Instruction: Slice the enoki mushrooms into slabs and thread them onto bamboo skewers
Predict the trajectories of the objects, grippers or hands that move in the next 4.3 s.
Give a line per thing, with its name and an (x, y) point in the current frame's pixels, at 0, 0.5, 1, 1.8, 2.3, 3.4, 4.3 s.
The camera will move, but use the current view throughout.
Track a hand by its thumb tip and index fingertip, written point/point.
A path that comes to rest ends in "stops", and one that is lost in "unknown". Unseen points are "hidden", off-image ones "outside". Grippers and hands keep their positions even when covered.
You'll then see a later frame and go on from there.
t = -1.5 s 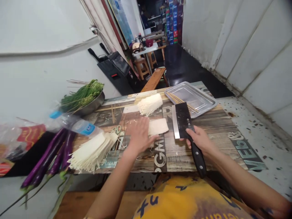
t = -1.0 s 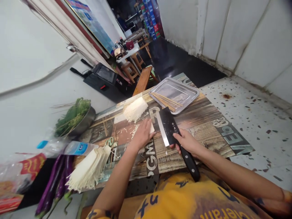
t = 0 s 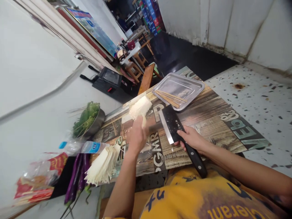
black-handled cleaver: (176, 133) (176, 135) (169, 137) (168, 136) (168, 136) (162, 142) (160, 141)
flat enoki mushroom chunk: (139, 126) (151, 131) (147, 129) (147, 129) hidden (144, 131) (140, 131)
left hand: (145, 125)/(143, 117) (160, 134)/(156, 122) (154, 132)/(151, 121) (155, 131)/(152, 119) unknown
right hand: (178, 132)/(178, 132) (177, 135)/(176, 134) (170, 136)/(168, 136) (169, 136)/(168, 136) (169, 137)/(167, 137) (158, 138)/(156, 138) (158, 138)/(156, 139)

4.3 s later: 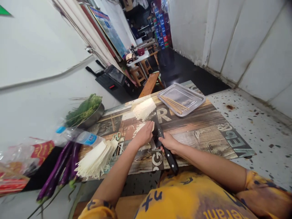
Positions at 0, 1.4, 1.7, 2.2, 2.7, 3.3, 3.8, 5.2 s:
black-handled cleaver: (162, 141) (173, 136) (173, 134) (175, 134) (174, 135) (174, 134) (173, 134) (185, 131)
flat enoki mushroom chunk: (143, 129) (145, 130) (145, 130) (148, 128) (146, 129) (126, 120) hidden (126, 118)
thick enoki mushroom bunch: (144, 109) (144, 109) (144, 109) (144, 109) (144, 109) (144, 109) (144, 109) (152, 131)
enoki mushroom slab: hidden (75, 148) (89, 154) (92, 153) stops
left hand: (151, 132)/(154, 123) (86, 143)/(86, 134) (104, 145)/(102, 141) (149, 134)/(154, 122) (152, 129)/(151, 124) (129, 114)/(128, 115) unknown
right hand: (160, 139)/(158, 139) (171, 134)/(175, 135) (172, 133)/(176, 135) (173, 133)/(176, 135) (172, 134)/(176, 136) (172, 133)/(176, 136) (173, 132)/(176, 135) (184, 130)/(186, 133)

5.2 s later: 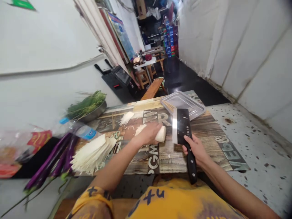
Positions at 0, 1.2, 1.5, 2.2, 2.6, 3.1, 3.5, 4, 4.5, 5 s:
black-handled cleaver: (184, 136) (181, 142) (178, 142) (176, 142) (175, 141) (169, 139) (163, 137) (148, 120) (143, 113) (175, 133)
thick enoki mushroom bunch: (152, 133) (151, 128) (148, 129) (146, 129) (146, 129) (144, 130) (143, 130) (147, 134) stops
left hand: (159, 142)/(165, 125) (160, 136)/(159, 118) (160, 132)/(161, 118) (161, 133)/(160, 120) (162, 135)/(160, 120) (163, 134)/(160, 119) (161, 132)/(157, 118) (143, 113)/(143, 102) (136, 111)/(138, 110) (154, 120)/(151, 112)
right hand: (183, 136)/(185, 138) (181, 141)/(182, 143) (177, 141)/(178, 143) (178, 143)/(178, 144) (177, 142)/(176, 143) (168, 138)/(167, 138) (161, 138)/(160, 139) (145, 120)/(143, 121) (143, 110)/(139, 109) (176, 132)/(178, 134)

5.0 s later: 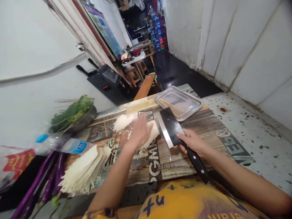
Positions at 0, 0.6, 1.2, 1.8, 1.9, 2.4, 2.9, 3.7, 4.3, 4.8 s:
black-handled cleaver: (175, 135) (175, 141) (174, 141) (167, 141) (159, 135) (148, 126) (132, 119) (172, 138) stops
thick enoki mushroom bunch: (146, 136) (141, 133) (141, 133) (140, 134) (140, 134) (142, 140) (142, 140) (140, 133) stops
enoki mushroom slab: hidden hidden hidden hidden hidden (121, 117) (122, 119) (123, 124) stops
left hand: (149, 123)/(145, 114) (160, 132)/(152, 120) (159, 131)/(153, 119) (160, 131)/(152, 119) (159, 130)/(151, 119) (138, 112)/(129, 99) (125, 113)/(128, 116) (158, 128)/(151, 119) stops
right hand: (175, 134)/(177, 137) (175, 140)/(175, 141) (176, 142)/(175, 142) (164, 138)/(164, 139) (159, 135)/(159, 137) (144, 125)/(143, 129) (128, 114)/(126, 115) (173, 137)/(173, 138) stops

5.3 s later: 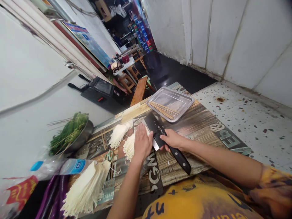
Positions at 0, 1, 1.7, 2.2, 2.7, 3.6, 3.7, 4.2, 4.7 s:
black-handled cleaver: (162, 137) (153, 152) (114, 133) (145, 122) (162, 143) stops
thick enoki mushroom bunch: (135, 142) (131, 147) (134, 145) (134, 145) (133, 144) stops
enoki mushroom slab: hidden (131, 142) (94, 141) (114, 137) stops
left hand: (151, 133)/(145, 125) (148, 133)/(141, 125) (111, 122)/(111, 120) (124, 125)/(119, 123) (149, 137)/(142, 128) stops
right hand: (161, 137)/(161, 140) (146, 150)/(149, 149) (107, 132)/(109, 135) (144, 121)/(144, 122) (163, 142)/(164, 144) stops

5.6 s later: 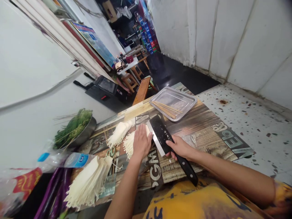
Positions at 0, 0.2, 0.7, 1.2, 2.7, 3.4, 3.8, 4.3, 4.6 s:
black-handled cleaver: (166, 142) (165, 142) (161, 137) (153, 135) (128, 120) (164, 136) stops
enoki mushroom slab: hidden hidden hidden (135, 136) (114, 133) (119, 133) stops
left hand: (151, 133)/(145, 125) (151, 132)/(145, 124) (151, 132)/(145, 124) (151, 132)/(144, 124) (122, 121)/(122, 122) (151, 133)/(143, 124) stops
right hand: (167, 142)/(167, 143) (166, 142)/(167, 143) (160, 136)/(160, 138) (153, 136)/(152, 139) (126, 119)/(124, 120) (164, 136)/(166, 138) stops

